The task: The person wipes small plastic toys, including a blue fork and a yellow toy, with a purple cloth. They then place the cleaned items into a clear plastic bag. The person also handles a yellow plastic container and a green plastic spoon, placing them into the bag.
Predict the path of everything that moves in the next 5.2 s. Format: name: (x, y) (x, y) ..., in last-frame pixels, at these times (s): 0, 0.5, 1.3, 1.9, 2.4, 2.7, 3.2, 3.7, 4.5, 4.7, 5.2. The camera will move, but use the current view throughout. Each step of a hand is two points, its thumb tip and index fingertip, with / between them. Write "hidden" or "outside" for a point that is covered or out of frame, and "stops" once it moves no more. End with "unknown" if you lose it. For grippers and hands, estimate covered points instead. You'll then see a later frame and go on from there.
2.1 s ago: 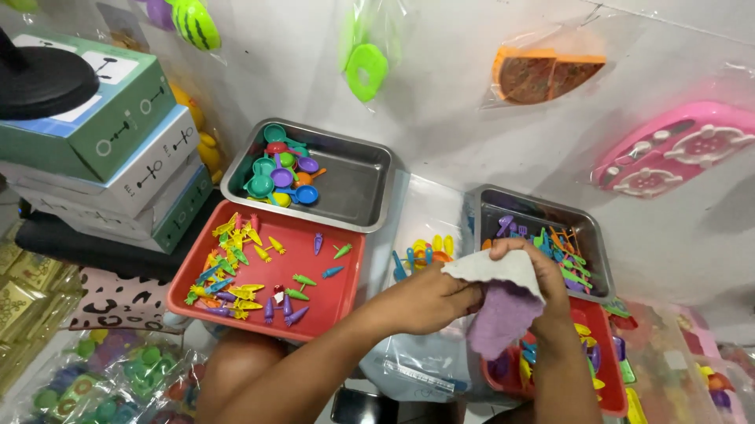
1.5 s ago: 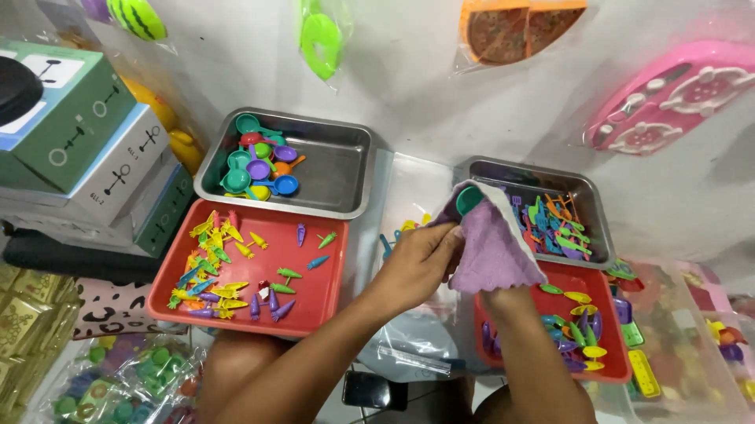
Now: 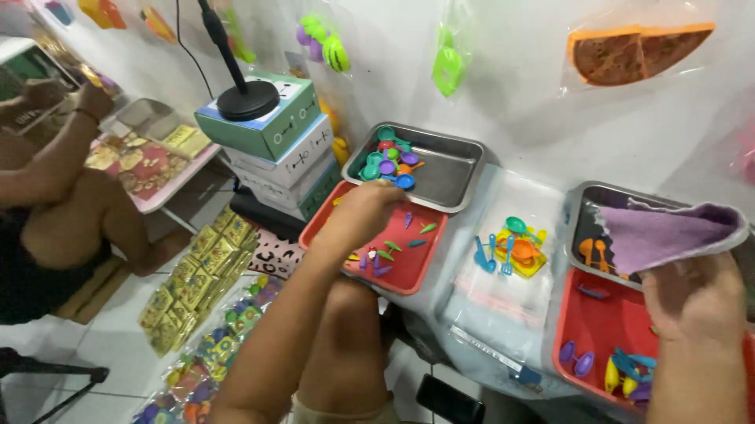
purple and grey cloth: (667, 233) (668, 248) (703, 274) (576, 271) (570, 256) (616, 245) (572, 264) (569, 267) (599, 250) (574, 249) (602, 250)
small yellow toy vegetable pair: hidden hidden (360, 188) (433, 201) (504, 214) (552, 223) (557, 227) (556, 231) (547, 225) (550, 233) (554, 224)
left hand: (388, 207)/(404, 201) (358, 217)/(366, 204) (359, 193)/(356, 179) (557, 256)/(564, 252) (560, 239)/(574, 239) (534, 215)/(539, 209) (541, 235)/(555, 223) (542, 237)/(552, 231) (538, 228)/(541, 222) (551, 240)/(555, 232) (546, 235)/(545, 229)
right hand: (713, 240)/(696, 223) (718, 241)/(686, 219) outside/(719, 207) (584, 289)/(583, 242) (576, 258)/(583, 241) (598, 238)/(608, 219) (578, 252)/(575, 238) (572, 249)/(570, 246) (579, 255)/(572, 242) (561, 259)/(570, 227) (611, 255)/(603, 238)

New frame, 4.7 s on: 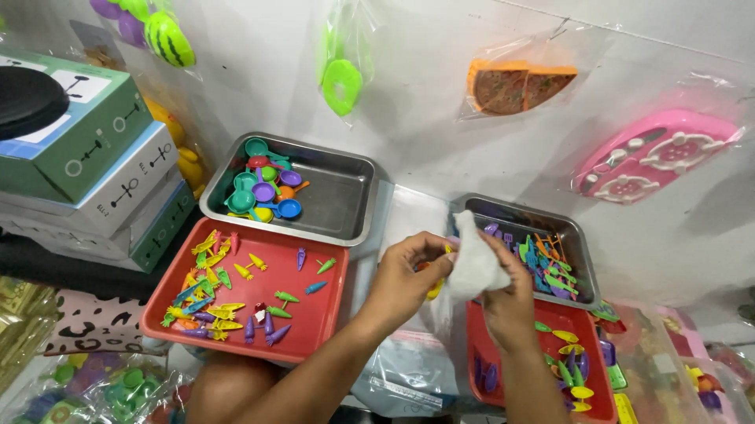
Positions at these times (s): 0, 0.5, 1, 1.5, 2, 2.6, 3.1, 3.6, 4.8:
purple and grey cloth: (472, 264) (494, 262) (490, 272) (505, 267) (469, 283) (468, 270) (516, 274) (468, 279) (463, 209)
left hand: (454, 260)/(456, 251) (449, 256)/(445, 248) (453, 260)/(454, 251) (413, 272)/(407, 252) (466, 272)/(442, 269) (463, 332)/(455, 229) (470, 332)/(449, 196) (428, 245)/(446, 235) (407, 294)/(413, 290)
right hand: (461, 275)/(466, 242) (501, 265)/(494, 250) (485, 264)/(481, 257) (508, 252)/(519, 222) (489, 292)/(512, 223) (471, 296)/(470, 267) (506, 293)/(524, 265) (516, 280)/(520, 263) (506, 222)/(514, 212)

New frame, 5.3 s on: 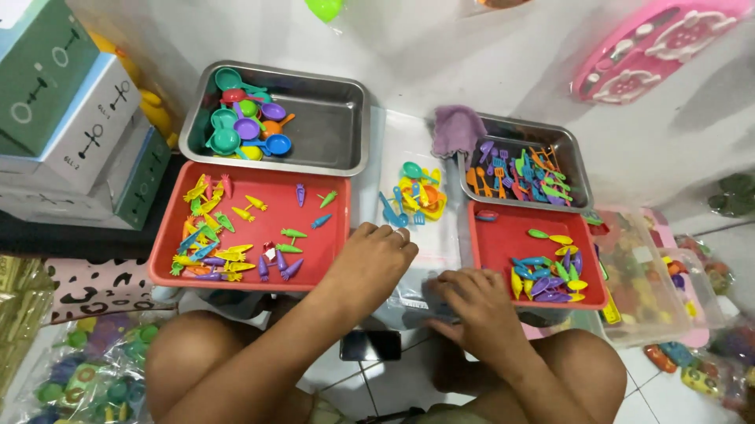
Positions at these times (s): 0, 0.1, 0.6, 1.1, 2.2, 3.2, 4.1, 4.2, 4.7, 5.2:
purple and grey cloth: (457, 130) (457, 130) (457, 130) (473, 132) (439, 231) (431, 321) (452, 123) stops
left hand: (399, 260)/(402, 254) (392, 263)/(404, 258) (398, 268)/(418, 261) (398, 267)/(416, 255) (394, 269)/(410, 257) (394, 257)/(424, 212) (386, 271)/(414, 246) (387, 271)/(416, 248) (382, 253)/(405, 243) (405, 280)/(440, 249)
right hand: (427, 322)/(430, 286) (436, 308)/(428, 287) (460, 174)/(470, 158) (487, 138)/(491, 128) (458, 232)/(443, 220) (442, 316)/(433, 317) (480, 302)/(494, 269) (474, 297)/(486, 263) (422, 330)/(425, 291) (444, 284)/(450, 279)

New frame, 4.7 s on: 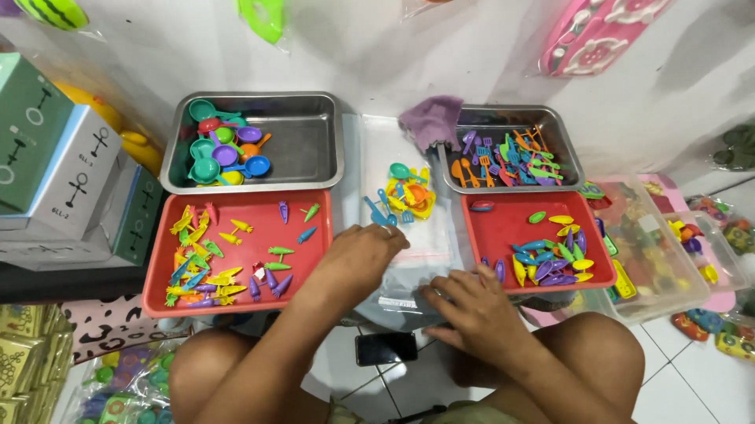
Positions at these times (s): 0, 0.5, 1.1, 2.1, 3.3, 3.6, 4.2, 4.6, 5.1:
clear plastic bag: (407, 226) (407, 226) (418, 255) (485, 181) (426, 149) (442, 149) (375, 161) (368, 158) (374, 147)
left hand: (379, 256)/(401, 244) (400, 281)/(432, 246) (406, 267)/(419, 248) (458, 254)/(445, 195) (416, 172)/(419, 150) (444, 192)/(454, 152) (342, 132)/(355, 134) (341, 134)/(352, 135) (352, 126)/(362, 127)
right hand: (428, 328)/(425, 289) (444, 280)/(449, 274) (437, 268)/(436, 265) (504, 142)/(516, 95) (438, 240)/(431, 160) (449, 177)/(448, 153) (438, 189)/(439, 166) (429, 226)/(434, 202) (421, 233)/(436, 197)

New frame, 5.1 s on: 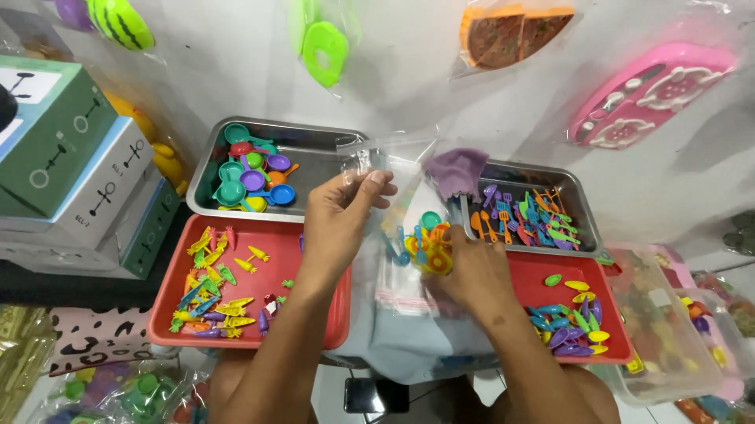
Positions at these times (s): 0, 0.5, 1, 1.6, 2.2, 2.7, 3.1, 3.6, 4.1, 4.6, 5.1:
clear plastic bag: (399, 194) (388, 201) (437, 206) (486, 244) (485, 226) (491, 241) (488, 257) (484, 267) (482, 275) (464, 254) (470, 255)
yellow toy stove: (432, 252) (448, 252) (445, 214) (553, 293) (661, 199) (597, 194) (564, 209) (549, 217) (525, 229) (515, 230) (513, 233)
left hand: (382, 174)/(390, 175) (365, 173)/(377, 171) (447, 205)/(447, 194) (485, 251)/(480, 225) (490, 232)/(485, 228) (489, 256)/(492, 249) (482, 269)/(490, 255) (483, 262)/(483, 260) (482, 263)/(487, 259) (478, 262)/(474, 269) (473, 260)/(476, 244)
right hand: (430, 279)/(448, 245) (467, 263)/(473, 242) (434, 243)/(497, 170) (516, 241)/(534, 162) (588, 212)/(577, 187) (553, 220)/(568, 197) (538, 231)/(560, 205) (534, 240)/(559, 190) (518, 241)/(526, 194) (514, 234)/(512, 190) (506, 239)/(520, 189)

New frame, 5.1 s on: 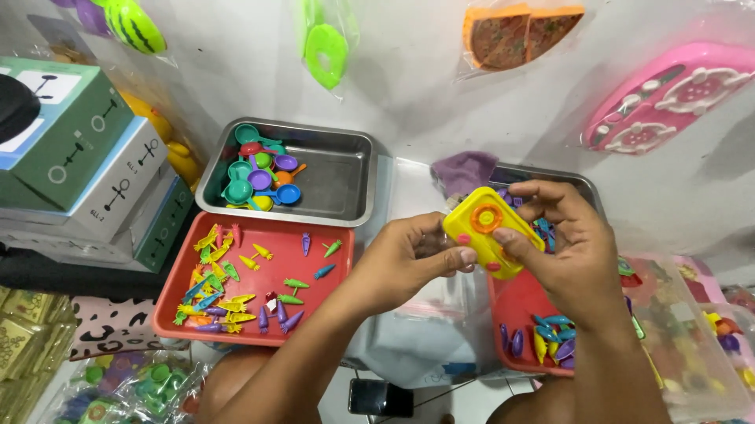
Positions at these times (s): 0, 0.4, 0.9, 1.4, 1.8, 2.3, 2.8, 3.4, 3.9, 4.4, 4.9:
clear plastic bag: (462, 257) (468, 248) (473, 241) (463, 239) (463, 234) (448, 236) (463, 197) (455, 188) (462, 190) (467, 207) (468, 205)
yellow toy stove: (493, 233) (490, 235) (482, 240) (465, 242) (462, 233) (447, 241) (459, 218) (445, 207) (458, 208) (463, 226) (463, 222)
left hand: (464, 261)/(470, 245) (460, 244)/(477, 234) (452, 234)/(474, 232) (440, 221)/(464, 212) (447, 212)/(469, 205) (437, 209)/(457, 200) (450, 243)/(449, 216) (444, 223)/(439, 202) (449, 228)/(449, 204) (451, 219)/(459, 211) (450, 214)/(461, 200)
right hand: (501, 241)/(516, 191) (500, 242)/(500, 214) (488, 242)/(473, 217) (468, 253)/(463, 222) (473, 237)/(474, 215) (456, 261)/(459, 207) (481, 242)/(490, 196) (483, 235)/(485, 224) (510, 224)/(505, 203) (510, 215)/(505, 213) (500, 219)/(500, 208)

